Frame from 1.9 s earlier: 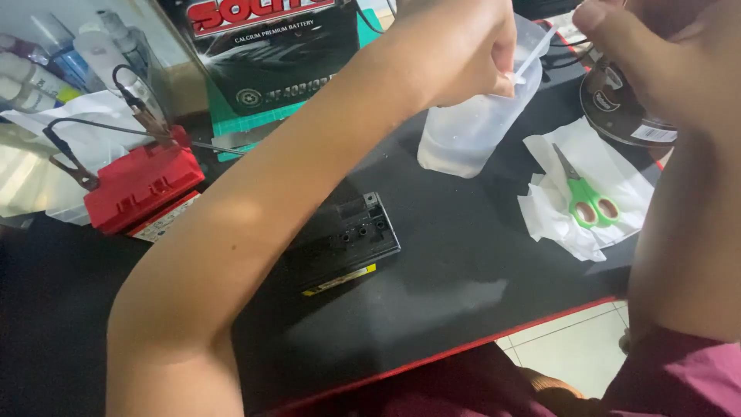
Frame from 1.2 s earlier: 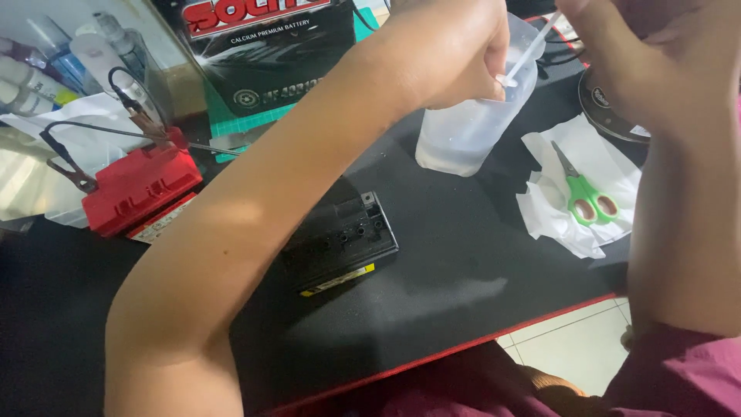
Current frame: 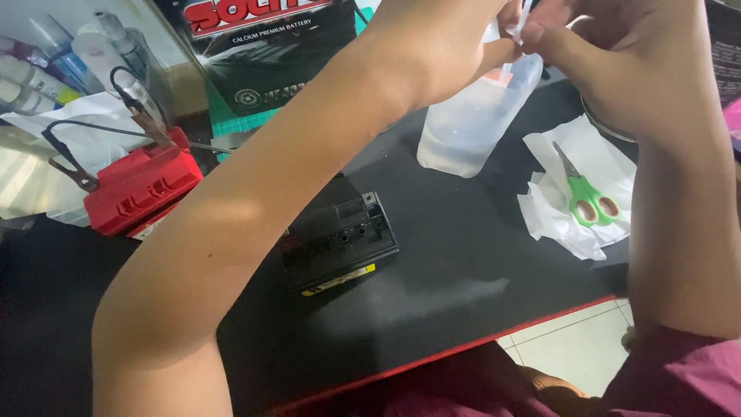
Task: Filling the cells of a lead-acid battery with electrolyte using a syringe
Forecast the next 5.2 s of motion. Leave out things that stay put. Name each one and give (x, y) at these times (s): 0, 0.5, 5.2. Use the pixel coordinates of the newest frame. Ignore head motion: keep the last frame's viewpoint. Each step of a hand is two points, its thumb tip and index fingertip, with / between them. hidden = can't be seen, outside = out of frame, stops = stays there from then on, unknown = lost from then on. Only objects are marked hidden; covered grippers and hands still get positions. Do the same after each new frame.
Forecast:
thin clear plastic syringe: (516, 37) (543, 20) hidden
left hand: (514, 52)/(495, 35) (522, 57)/(513, 49) (334, 301)/(310, 226)
right hand: (525, 18)/(534, 40) (563, 16)/(560, 35) unknown

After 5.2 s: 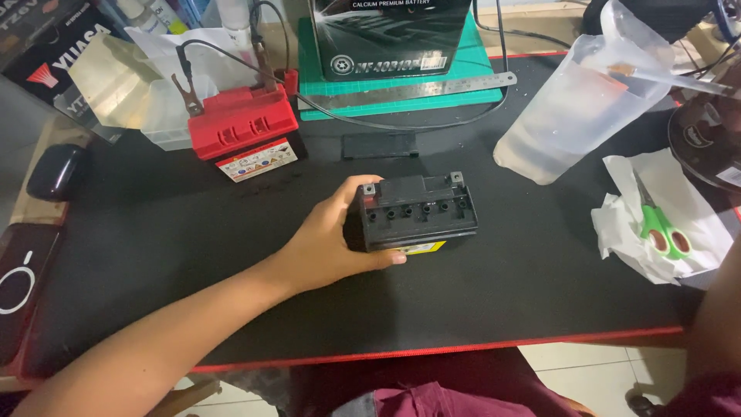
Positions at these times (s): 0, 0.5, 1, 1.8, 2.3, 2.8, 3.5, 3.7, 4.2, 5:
thin clear plastic syringe: hidden hidden (653, 165) (501, 201) (437, 193) (430, 188) (434, 189) (421, 184) stops

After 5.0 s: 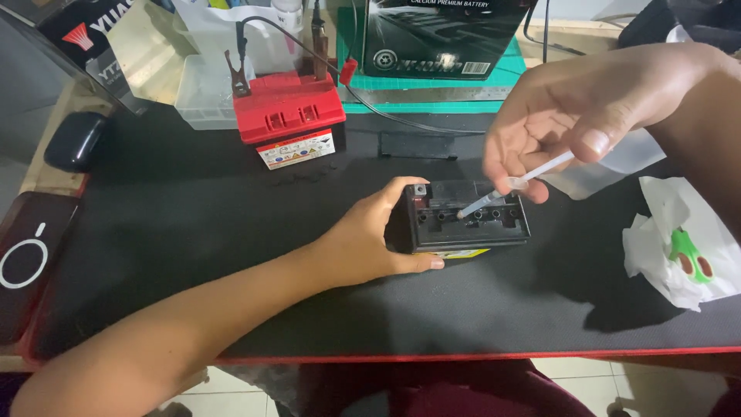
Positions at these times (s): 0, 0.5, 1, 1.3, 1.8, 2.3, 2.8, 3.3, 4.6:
thin clear plastic syringe: (513, 184) (511, 185) (510, 186) (509, 187) (507, 189) (510, 188) (503, 190) (495, 192) (487, 197)
right hand: (585, 153)/(518, 200) (580, 158)/(516, 200) (572, 166)/(517, 202) (569, 170)/(517, 202) (567, 173)/(513, 200) (567, 173)/(514, 197) (555, 179)/(510, 197) (536, 176)/(507, 195) (513, 192)/(512, 197)

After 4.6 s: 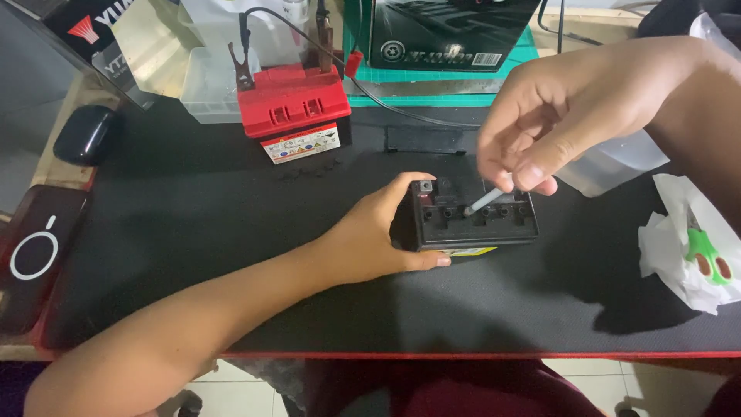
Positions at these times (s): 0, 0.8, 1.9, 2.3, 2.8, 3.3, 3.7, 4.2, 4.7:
thin clear plastic syringe: (493, 195) (492, 194) (713, 83) outside outside outside outside outside outside
left hand: (444, 264)/(438, 184) (444, 264)/(438, 184) (456, 201)/(456, 139) (684, 135)/(740, 76) outside outside outside outside outside/(740, 74)

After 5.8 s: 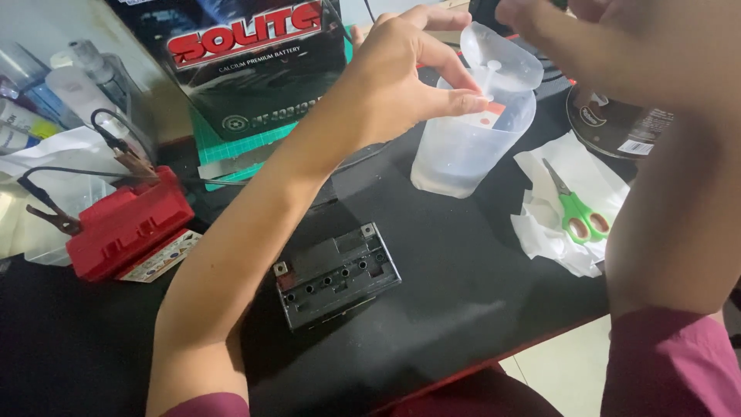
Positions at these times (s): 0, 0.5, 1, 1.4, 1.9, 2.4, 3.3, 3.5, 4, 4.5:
thin clear plastic syringe: (484, 93) (484, 98) (486, 94) (480, 99) (484, 96) (481, 95) (481, 94) (481, 94) (483, 93) (490, 73)
left hand: (495, 107)/(480, 105) (490, 105)/(487, 101) (491, 106)/(487, 101) (486, 107)/(487, 105) (493, 108)/(485, 103) (493, 108)/(482, 109) (489, 105)/(479, 103) (489, 106)/(485, 100) (486, 100)/(481, 100) (494, 81)/(489, 86)
right hand: (534, 10)/(555, 44) (502, 58)/(503, 65) outside/(544, 46) (494, 54)/(509, 70) outside/(545, 49) (501, 32)/(510, 35) (504, 14)/(527, 51) (492, 34)/(519, 61) (517, 9)/(553, 54) (501, 88)/(506, 72)

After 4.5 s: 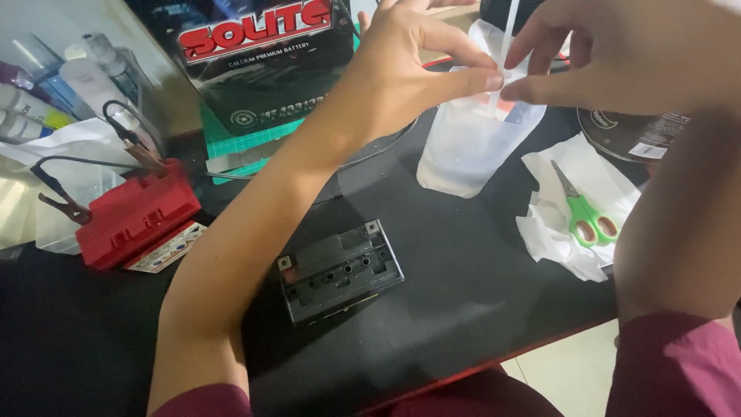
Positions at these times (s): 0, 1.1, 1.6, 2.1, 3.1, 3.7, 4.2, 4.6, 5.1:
thin clear plastic syringe: (500, 72) (529, 41) (558, 70) hidden (472, 243) (434, 238) (318, 263) (291, 270) (286, 270)
left hand: (503, 80)/(499, 85) (503, 81)/(495, 77) (509, 100)/(500, 104) (416, 137)/(417, 98) (322, 343)/(312, 234) (320, 332)/(315, 247) stops
right hand: (510, 88)/(516, 72) (522, 60)/(511, 67) unknown

